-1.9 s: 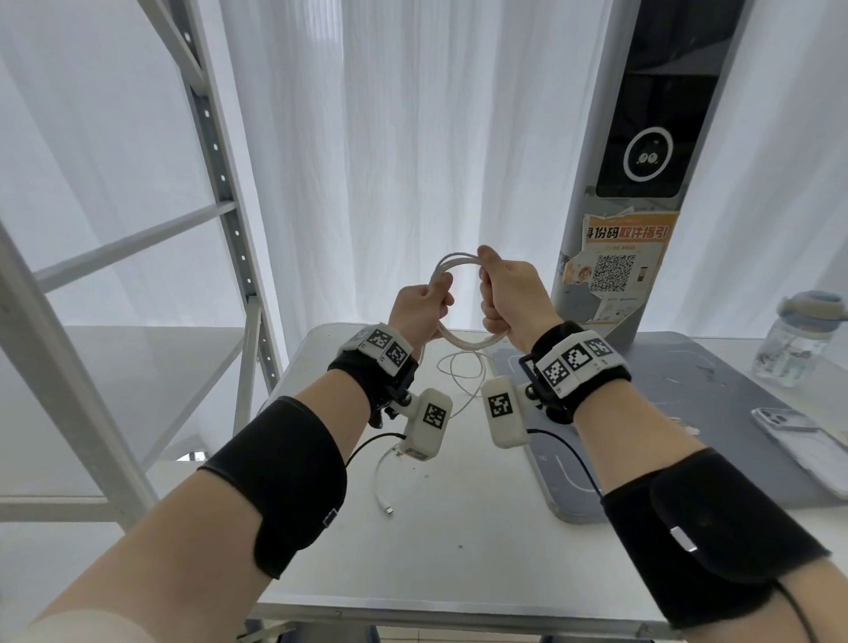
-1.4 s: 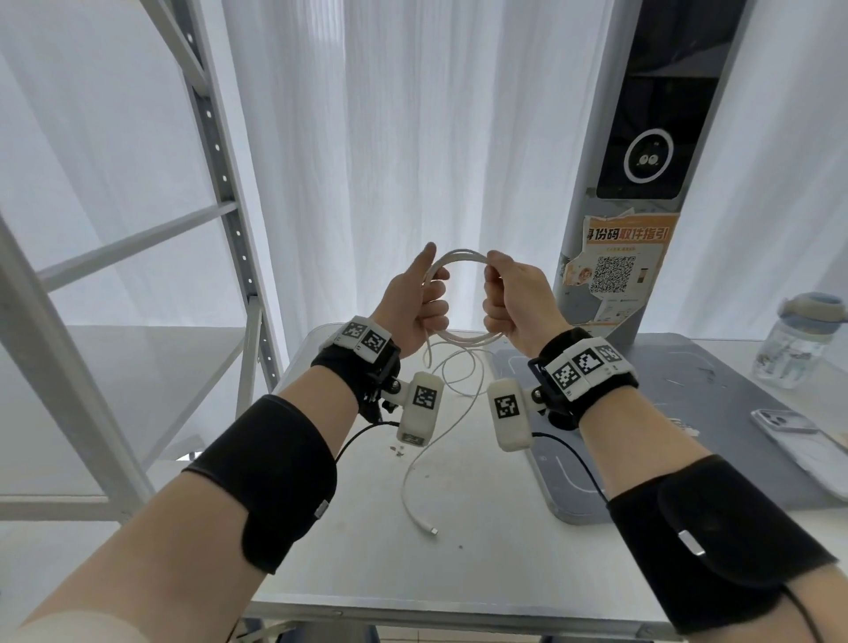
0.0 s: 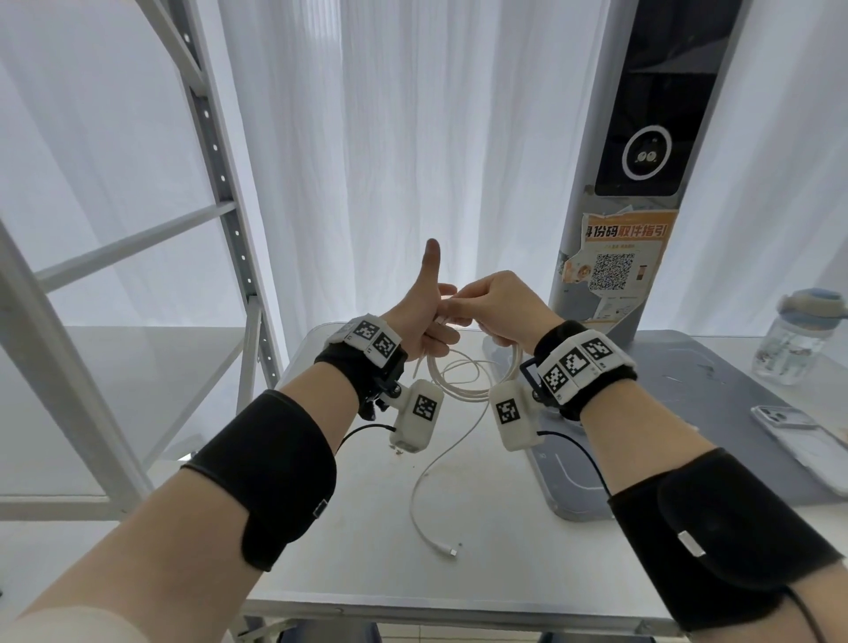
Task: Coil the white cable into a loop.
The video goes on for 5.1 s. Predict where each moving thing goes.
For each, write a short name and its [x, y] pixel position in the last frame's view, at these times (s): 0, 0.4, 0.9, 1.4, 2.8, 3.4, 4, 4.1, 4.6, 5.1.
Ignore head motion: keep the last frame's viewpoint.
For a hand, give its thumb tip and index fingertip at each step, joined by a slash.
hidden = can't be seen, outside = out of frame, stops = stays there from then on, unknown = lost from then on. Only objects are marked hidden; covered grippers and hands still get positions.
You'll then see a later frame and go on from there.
white cable: [466, 394] [465, 395] [467, 379] [468, 371] [470, 368] [474, 374] [478, 377] [481, 382] [486, 364] [495, 354]
left hand: [433, 237]/[466, 302] [445, 254]/[472, 314] [456, 291]/[451, 312] [451, 281]/[447, 302] [466, 260]/[457, 293] [469, 276]/[470, 310] [471, 284]/[465, 316] [472, 286]/[473, 320] [470, 276]/[471, 326] [502, 323]/[495, 358]
right hand: [438, 303]/[449, 320] [446, 305]/[453, 319] [477, 283]/[479, 299] [491, 276]/[492, 298] [490, 246]/[493, 290] [481, 272]/[485, 306] [486, 274]/[495, 308] [480, 275]/[491, 310] [508, 252]/[507, 288] [525, 238]/[519, 279]

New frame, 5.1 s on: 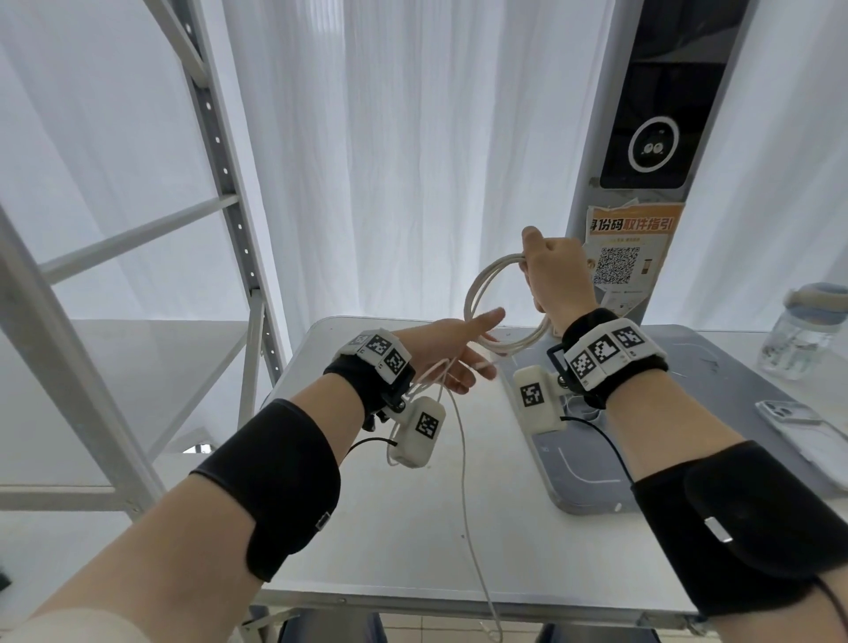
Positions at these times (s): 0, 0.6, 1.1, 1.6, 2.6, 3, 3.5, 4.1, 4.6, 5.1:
white cable: [498, 347] [498, 328] [494, 333] [496, 345] [495, 347] [495, 345] [498, 348] [496, 368] [493, 386] [501, 333]
left hand: [506, 316]/[499, 351] [482, 299]/[483, 309] [468, 288]/[477, 299] [476, 291]/[479, 308] [469, 291]/[477, 298] [467, 293]/[473, 306] [468, 297]/[477, 312] [464, 303]/[473, 325] [480, 299]/[485, 325] [454, 297]/[465, 311]
right hand: [530, 231]/[524, 272] [545, 251]/[540, 272] [539, 251]/[534, 283] [517, 247]/[512, 280] [511, 255]/[506, 278] [509, 253]/[504, 271] [516, 245]/[504, 262] [512, 251]/[504, 280] [474, 282]/[497, 320] [544, 240]/[543, 274]

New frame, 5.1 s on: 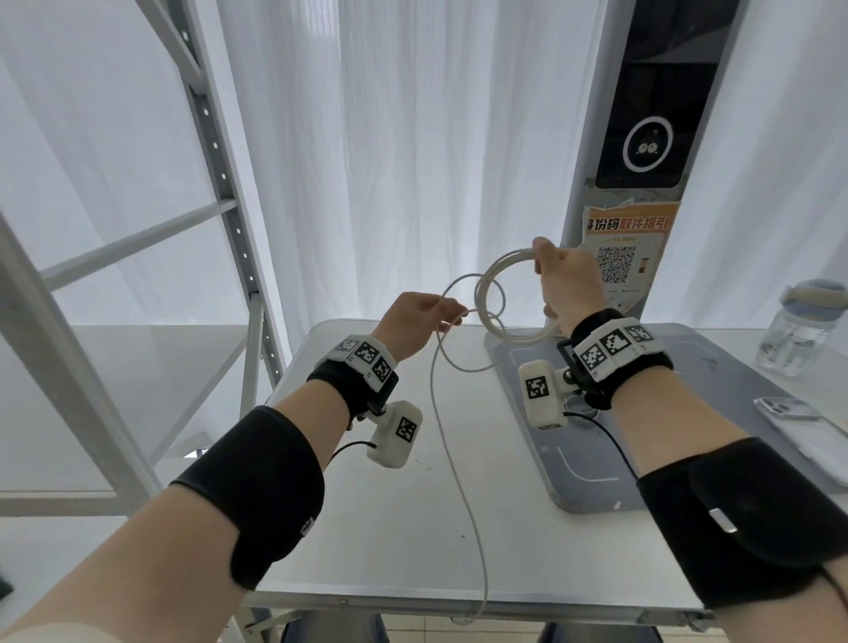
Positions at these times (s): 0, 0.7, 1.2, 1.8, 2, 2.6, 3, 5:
white cable: [498, 333] [519, 316] [497, 336] [490, 356] [480, 370] [474, 375] [472, 395] [523, 302]
left hand: [451, 298]/[462, 312] [382, 315]/[389, 308] [424, 312]/[415, 311] [471, 269]/[476, 296] [476, 281]/[474, 308] [461, 276]/[461, 307] [475, 302]/[472, 332] [367, 346]/[368, 348]
right hand: [539, 241]/[538, 274] [594, 248]/[571, 274] [529, 240]/[523, 276] [506, 262]/[499, 289] [497, 276]/[485, 305] [485, 272]/[479, 311] [460, 264]/[464, 268] [613, 248]/[587, 268]

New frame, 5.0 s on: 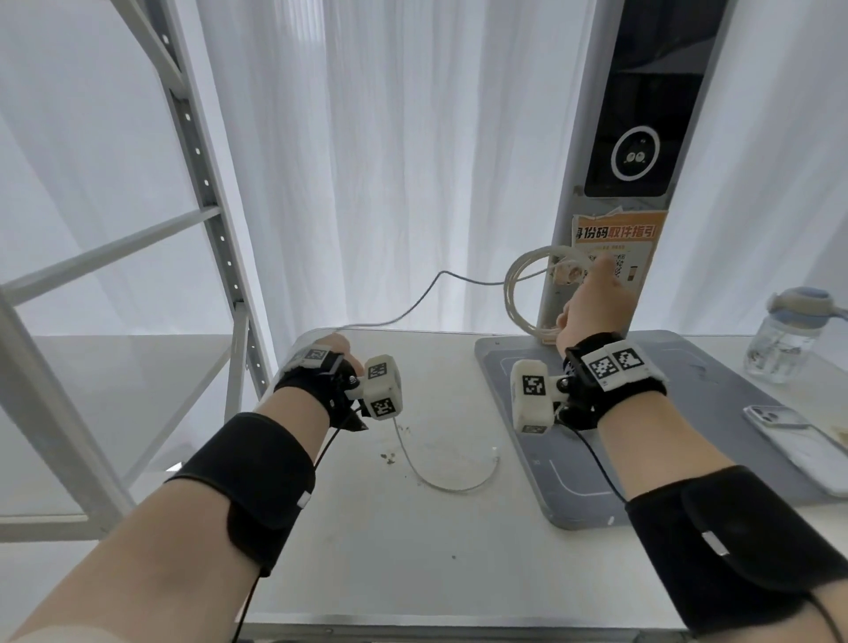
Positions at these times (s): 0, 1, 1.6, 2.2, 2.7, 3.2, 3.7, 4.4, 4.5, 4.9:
white cable: [514, 313] [484, 362] [472, 382] [472, 363] [478, 368] [478, 365] [478, 357] [477, 344] [474, 342] [472, 337]
left hand: [355, 359]/[356, 360] [469, 269]/[473, 308] [471, 276]/[458, 315] [449, 271]/[440, 302] [458, 271]/[437, 310] [482, 304]/[500, 335] [489, 332]/[503, 352] [475, 340]/[473, 349] [472, 334]/[470, 343] [463, 310]/[466, 329]
right hand: [604, 259]/[578, 279] [496, 250]/[500, 288] [482, 282]/[485, 314] [501, 265]/[502, 297] [488, 263]/[498, 293] [498, 256]/[509, 292] [506, 247]/[514, 286] [503, 252]/[509, 295] [505, 255]/[511, 295] [509, 260]/[514, 292]

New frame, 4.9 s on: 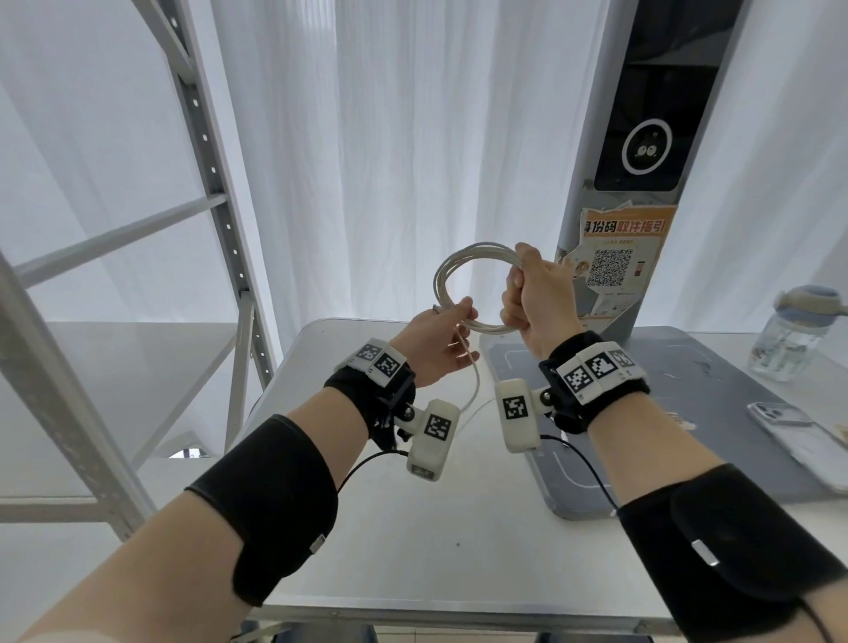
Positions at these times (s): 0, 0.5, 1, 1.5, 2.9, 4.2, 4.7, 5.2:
white cable: [481, 327] [479, 348] [480, 390] [483, 395] [476, 407] [466, 372] [476, 365] [479, 368]
left hand: [472, 301]/[475, 320] [459, 292]/[465, 299] [453, 277]/[479, 329] [454, 291]/[484, 325] [472, 311]/[475, 334] [442, 275]/[449, 308] [473, 260]/[463, 294] [468, 273]/[465, 302]
right hand: [520, 252]/[524, 283] [525, 265]/[518, 298] [496, 274]/[485, 317] [477, 286]/[465, 299] [467, 272]/[460, 272] [502, 266]/[493, 319] [499, 248]/[514, 287] [495, 267]/[506, 304]

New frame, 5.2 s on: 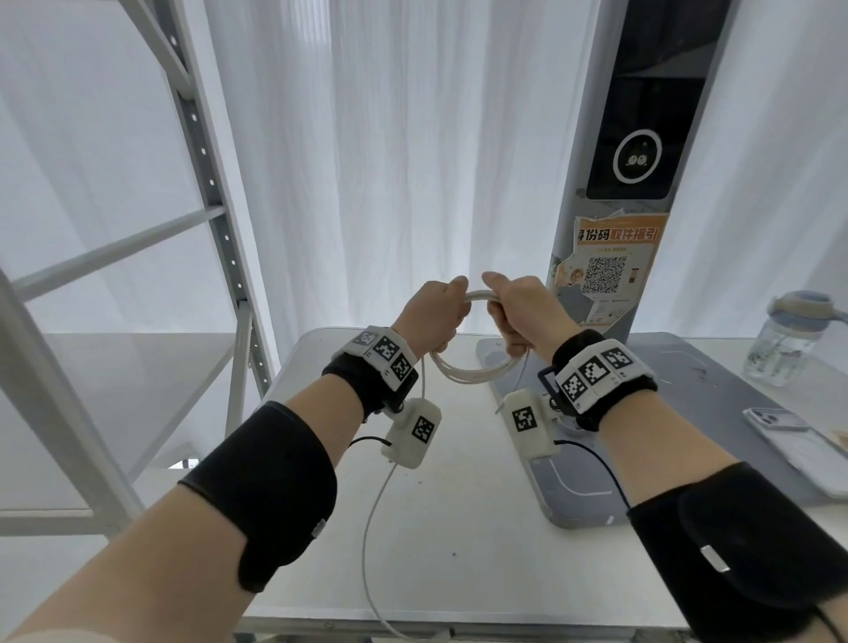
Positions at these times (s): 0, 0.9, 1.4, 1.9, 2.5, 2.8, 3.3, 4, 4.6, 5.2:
white cable: [472, 377] [474, 397] [484, 381] [490, 373] [475, 352] [479, 355] [481, 357] [482, 360] [484, 368] [484, 392]
left hand: [461, 283]/[457, 312] [469, 291]/[458, 329] [492, 336]/[493, 345] [491, 344]/[492, 353] [481, 359]/[487, 337] [481, 380]/[490, 326] [476, 387]/[485, 307] [475, 373]/[489, 341] [471, 332]/[484, 354] [449, 309]/[476, 332]
right hand: [487, 276]/[498, 313] [473, 281]/[484, 325] [490, 266]/[504, 307] [497, 265]/[513, 309] [518, 281]/[515, 307] [526, 295]/[525, 316] [530, 297]/[526, 316] [533, 308]/[528, 322] [531, 309]/[530, 321] [513, 314]/[509, 329]

